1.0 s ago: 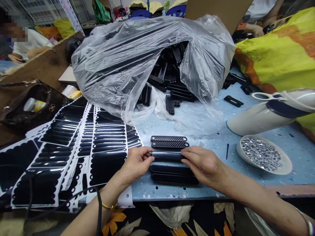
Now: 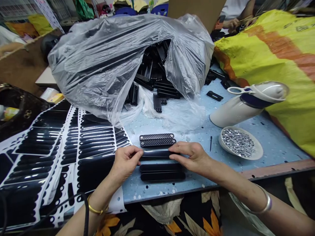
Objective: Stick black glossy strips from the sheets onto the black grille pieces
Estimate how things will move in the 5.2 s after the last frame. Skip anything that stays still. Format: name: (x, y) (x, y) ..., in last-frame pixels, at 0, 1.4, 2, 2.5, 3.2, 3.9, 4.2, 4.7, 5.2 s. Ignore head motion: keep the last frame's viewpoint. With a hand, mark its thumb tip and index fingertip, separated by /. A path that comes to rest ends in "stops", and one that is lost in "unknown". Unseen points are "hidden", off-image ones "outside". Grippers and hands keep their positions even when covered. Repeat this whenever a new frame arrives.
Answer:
sheet of black glossy strips: (97, 167) (97, 167) (97, 167) (97, 167) (97, 167) (104, 174) (106, 182) (106, 168) (108, 169)
black glossy strip: hidden hidden hidden hidden hidden (100, 194) (101, 205) (99, 203) (98, 197)
left hand: (143, 151)/(144, 155) (147, 152)/(144, 154) (150, 157)/(151, 155) (152, 152)/(148, 155) (68, 201)/(70, 199) (83, 209)/(80, 208) (80, 225)/(89, 213) (88, 209)/(93, 210) (86, 202)/(91, 204)
right hand: (170, 153)/(164, 153) (166, 144)/(172, 156) (155, 150)/(168, 152) (171, 145)/(179, 158) (165, 160)/(164, 158) (108, 199)/(110, 190) (110, 207)/(113, 206) (91, 208)/(106, 206) (107, 193)/(104, 199)

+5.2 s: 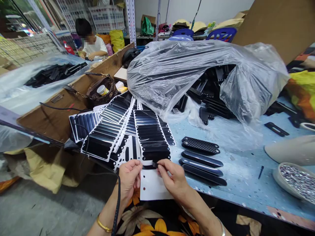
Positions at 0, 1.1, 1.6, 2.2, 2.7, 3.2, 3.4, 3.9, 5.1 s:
sheet of black glossy strips: (153, 152) (144, 140) stops
black glossy strip: (152, 165) (221, 164) (212, 150) (211, 146) (204, 150) stops
left hand: (146, 163)/(142, 168) (211, 152)/(199, 147) (208, 146)/(197, 142) (185, 147)/(186, 146) stops
right hand: (160, 165)/(156, 168) (247, 178)/(238, 167) (226, 158)/(217, 155) (228, 152)/(221, 153) (227, 156)/(221, 152) (222, 155)/(216, 152) (221, 155)/(214, 151) (221, 155)/(214, 152) (220, 156)/(215, 154)

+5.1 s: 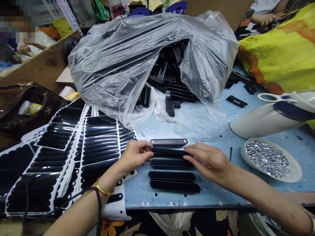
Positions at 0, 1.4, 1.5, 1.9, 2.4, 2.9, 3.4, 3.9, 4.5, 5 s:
sheet of black glossy strips: (100, 160) (100, 160) (100, 160) (100, 160) (100, 160) (100, 160) (100, 160) (100, 160) (100, 160) (91, 183)
black glossy strip: (169, 152) (169, 153) (169, 153) (169, 152) (169, 152) (170, 153) (168, 152) (167, 153) (169, 158) (169, 160)
left hand: (153, 154)/(155, 149) (155, 149)/(153, 150) (156, 149)/(153, 150) (157, 149)/(154, 150) (158, 152)/(154, 152) (158, 153)/(154, 152) (156, 152)/(157, 151) (156, 152)/(158, 151) (155, 150)/(153, 156) (100, 144)/(102, 143)
right hand: (186, 155)/(181, 154) (185, 155)/(179, 153) (185, 155)/(178, 153) (187, 155)/(181, 151) (184, 151)/(185, 154) (185, 144)/(195, 158) (183, 146)/(190, 155) (172, 148)/(182, 155) (188, 145)/(195, 159) (132, 211)/(137, 215)

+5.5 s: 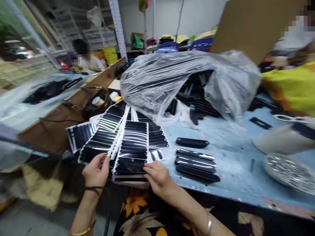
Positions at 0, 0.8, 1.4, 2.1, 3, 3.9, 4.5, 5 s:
sheet of black glossy strips: (132, 152) (145, 157) (152, 165) hidden (126, 133) stops
black glossy strip: hidden (142, 174) (143, 173) (201, 156) (200, 147) (198, 141) (191, 146) (191, 145)
right hand: (146, 174)/(141, 173) (137, 175)/(140, 175) (146, 162)/(147, 171) (224, 163)/(220, 158) (232, 157)/(222, 154) (217, 146)/(212, 148) (207, 148)/(201, 147) (205, 147)/(202, 151)

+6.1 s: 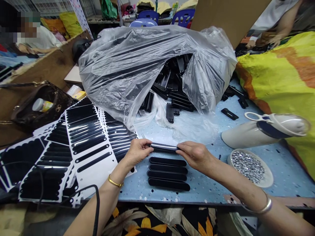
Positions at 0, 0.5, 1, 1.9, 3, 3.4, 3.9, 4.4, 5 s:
left hand: (153, 149)/(154, 145) (153, 149)/(154, 145) (153, 149)/(154, 145) (153, 150)/(154, 145) (156, 145)/(153, 146) (155, 148)/(154, 145) (154, 142)/(153, 145) stops

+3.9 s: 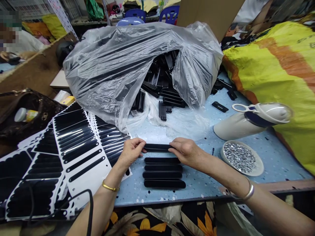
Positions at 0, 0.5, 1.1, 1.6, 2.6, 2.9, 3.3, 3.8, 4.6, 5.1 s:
black glossy strip: (157, 147) (158, 147) (158, 147) (158, 147) (158, 147) (161, 150) (164, 153) (162, 155) hidden hidden
black grille piece: (157, 149) (157, 149) (158, 149) (158, 150) (158, 149) (161, 152) (164, 154) (162, 156) hidden hidden
stack of black grille pieces: (163, 173) (163, 173) (163, 173) (163, 173) (163, 173) (163, 173) (163, 173) (162, 172) (163, 163) (158, 146)
left hand: (148, 142)/(147, 145) (148, 144)/(148, 146) (148, 144)/(148, 147) (149, 144)/(148, 146) (147, 143)/(148, 147) (155, 147)/(152, 148) (158, 149)/(157, 150) (143, 186)/(150, 151) (149, 168)/(145, 146) (144, 134)/(143, 146)
right hand: (169, 148)/(170, 151) (169, 148)/(169, 151) (169, 148)/(165, 146) (170, 148)/(166, 147) (168, 143)/(173, 150) (170, 143)/(176, 153) (173, 148)/(177, 158) (177, 190)/(174, 157) (180, 163)/(176, 157) (162, 130)/(175, 147)

